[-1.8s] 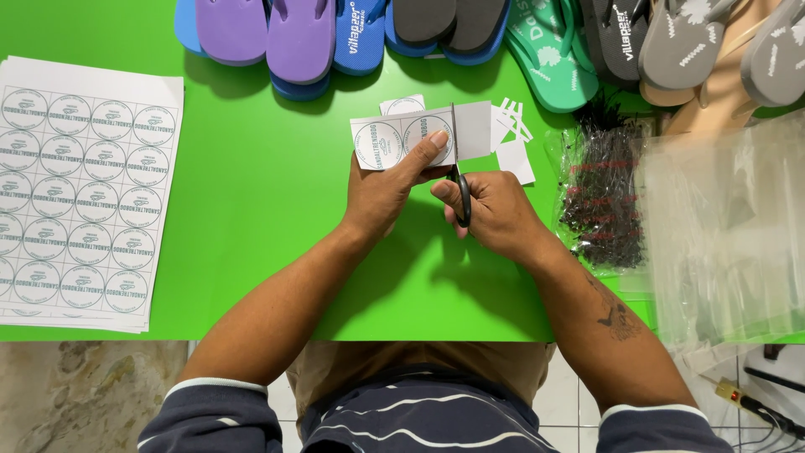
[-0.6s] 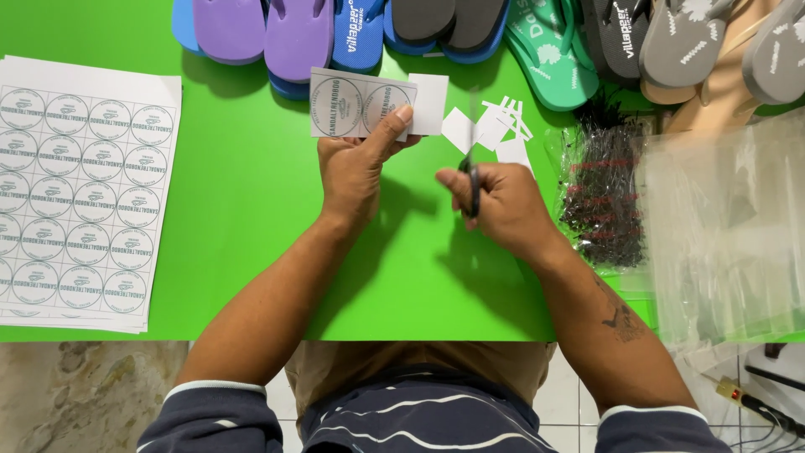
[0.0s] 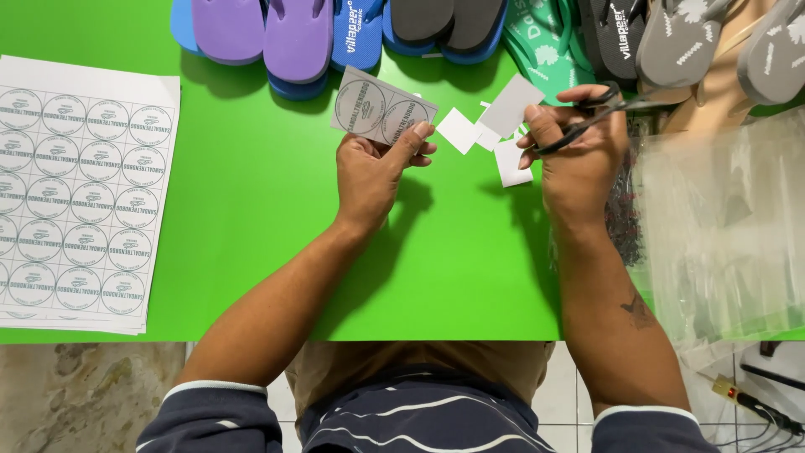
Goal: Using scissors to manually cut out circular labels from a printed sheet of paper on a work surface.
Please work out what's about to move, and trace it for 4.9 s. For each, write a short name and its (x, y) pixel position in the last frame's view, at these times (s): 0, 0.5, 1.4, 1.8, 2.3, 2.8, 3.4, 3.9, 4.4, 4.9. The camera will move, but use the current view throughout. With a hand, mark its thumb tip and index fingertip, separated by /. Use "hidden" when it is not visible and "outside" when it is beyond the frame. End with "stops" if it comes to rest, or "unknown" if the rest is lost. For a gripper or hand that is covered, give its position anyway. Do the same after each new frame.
black-handled scissors: (594, 117) (587, 104) (565, 126) (569, 124) (563, 112) (448, 190) (449, 185) stops
printed paper label piece: (384, 111) (417, 101) (437, 137) (444, 125) (436, 107) (411, 90) (435, 109) stops
blank white paper offcut: (511, 106) (489, 126) stops
left hand: (426, 122)/(419, 125) (440, 145)/(436, 132) (458, 156)/(445, 157) (433, 125)/(426, 135) (417, 114)/(411, 128) (398, 104)/(393, 117) (423, 118)/(414, 135) (426, 120)/(417, 134) stops
right hand: (534, 103)/(565, 97) (528, 103)/(567, 95) (486, 132)/(520, 113) (491, 131)/(523, 111) (504, 122)/(517, 115) (435, 198)/(442, 234) (434, 186)/(440, 230) stops

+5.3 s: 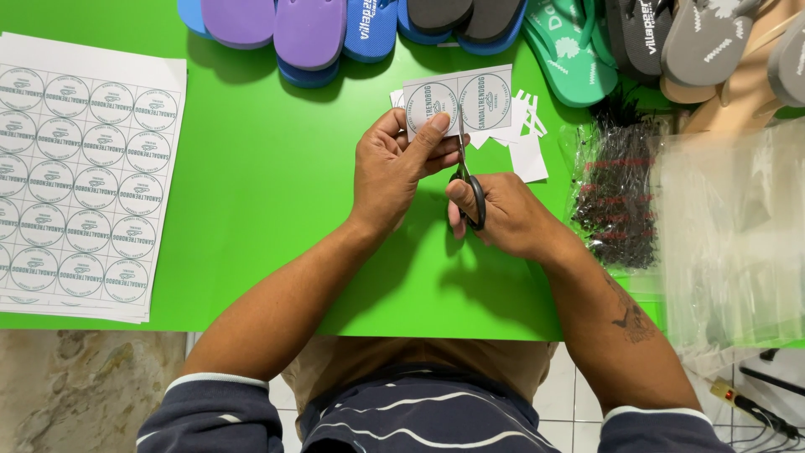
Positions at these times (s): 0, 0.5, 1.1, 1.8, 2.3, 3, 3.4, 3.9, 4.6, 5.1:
printed paper label piece: (458, 102) (456, 101) (456, 101) (446, 107) (454, 118) (452, 118) (451, 117) (452, 116) (457, 124) (457, 123)
left hand: (448, 112)/(436, 127) (448, 109)/(437, 125) (448, 109)/(437, 124) (428, 99)/(420, 111) (439, 106)/(427, 124) (436, 105)/(424, 121) (435, 104)/(425, 121) (436, 104)/(424, 120) (443, 106)/(434, 122) (444, 106)/(435, 122)

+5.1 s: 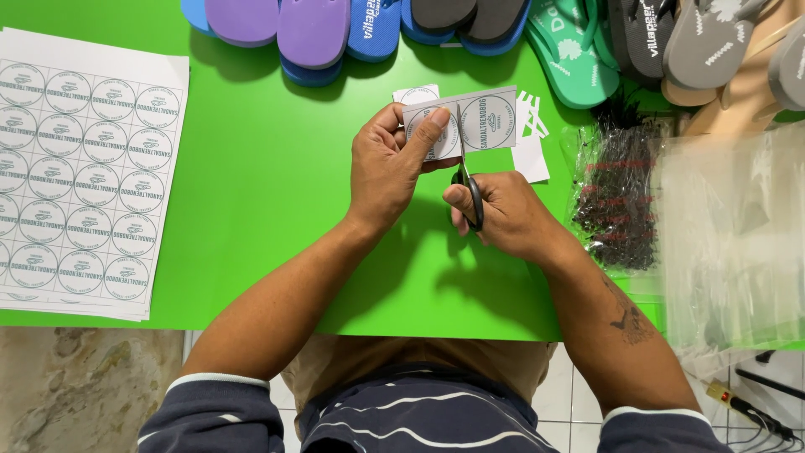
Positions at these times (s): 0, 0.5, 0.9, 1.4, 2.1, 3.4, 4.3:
left hand: (448, 106)/(439, 122) (446, 105)/(436, 122) (445, 105)/(436, 121) (443, 106)/(431, 120) (448, 110)/(433, 125) (450, 112)/(435, 125) (462, 130)/(438, 106)

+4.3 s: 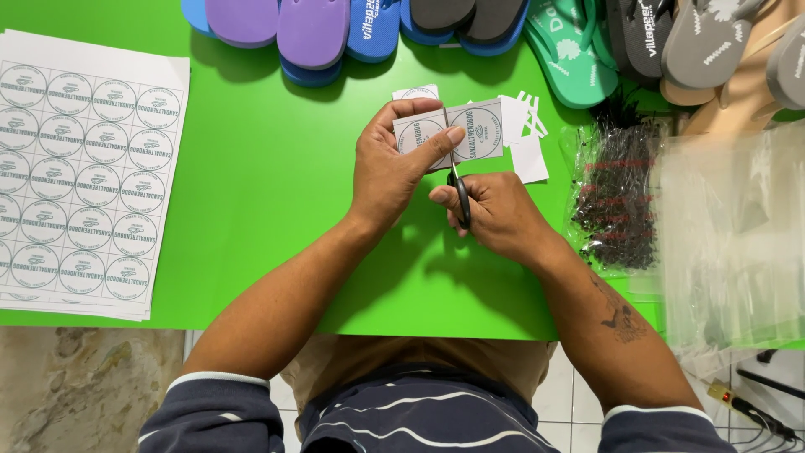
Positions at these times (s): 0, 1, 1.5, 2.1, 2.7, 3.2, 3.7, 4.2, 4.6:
black-handled scissors: (457, 179) (571, 129) (608, 129) (577, 131) (524, 126) (467, 171) stops
printed paper label piece: (450, 135) (477, 152) (517, 105) (473, 126) (441, 99) (428, 94) (432, 97) stops
printed paper label piece: hidden (430, 149) (451, 200) (440, 217) stops
left hand: (461, 130)/(436, 105) (464, 144)/(451, 127) (473, 216)/(465, 179) (463, 132)/(453, 137) (450, 114)/(442, 124) (438, 105)/(430, 119) (441, 109)/(433, 123) stops
right hand: (433, 183)/(455, 223) (489, 138)/(521, 118) (528, 115)/(566, 102) (491, 134)/(525, 112) (522, 130)/(478, 167) (455, 179)/(469, 221) (457, 177)/(457, 223) stops

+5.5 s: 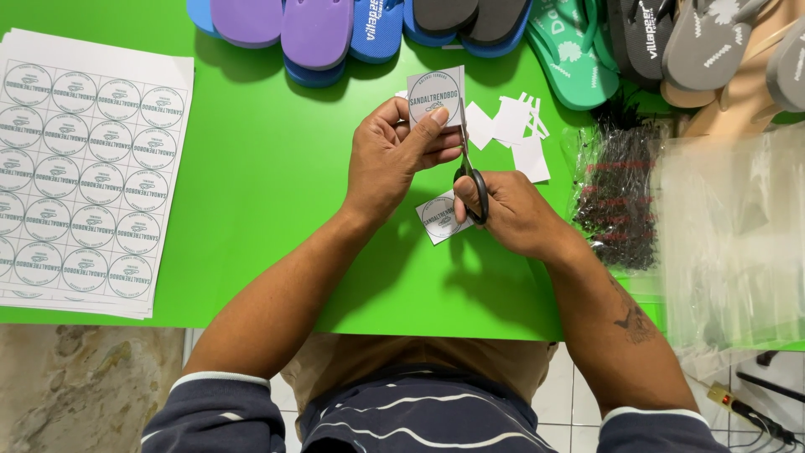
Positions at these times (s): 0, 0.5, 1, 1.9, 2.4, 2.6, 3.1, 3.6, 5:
printed paper label piece: (435, 98) (435, 98) (434, 96) (426, 101) (429, 111) (429, 111) (429, 110) (428, 110) (432, 122)

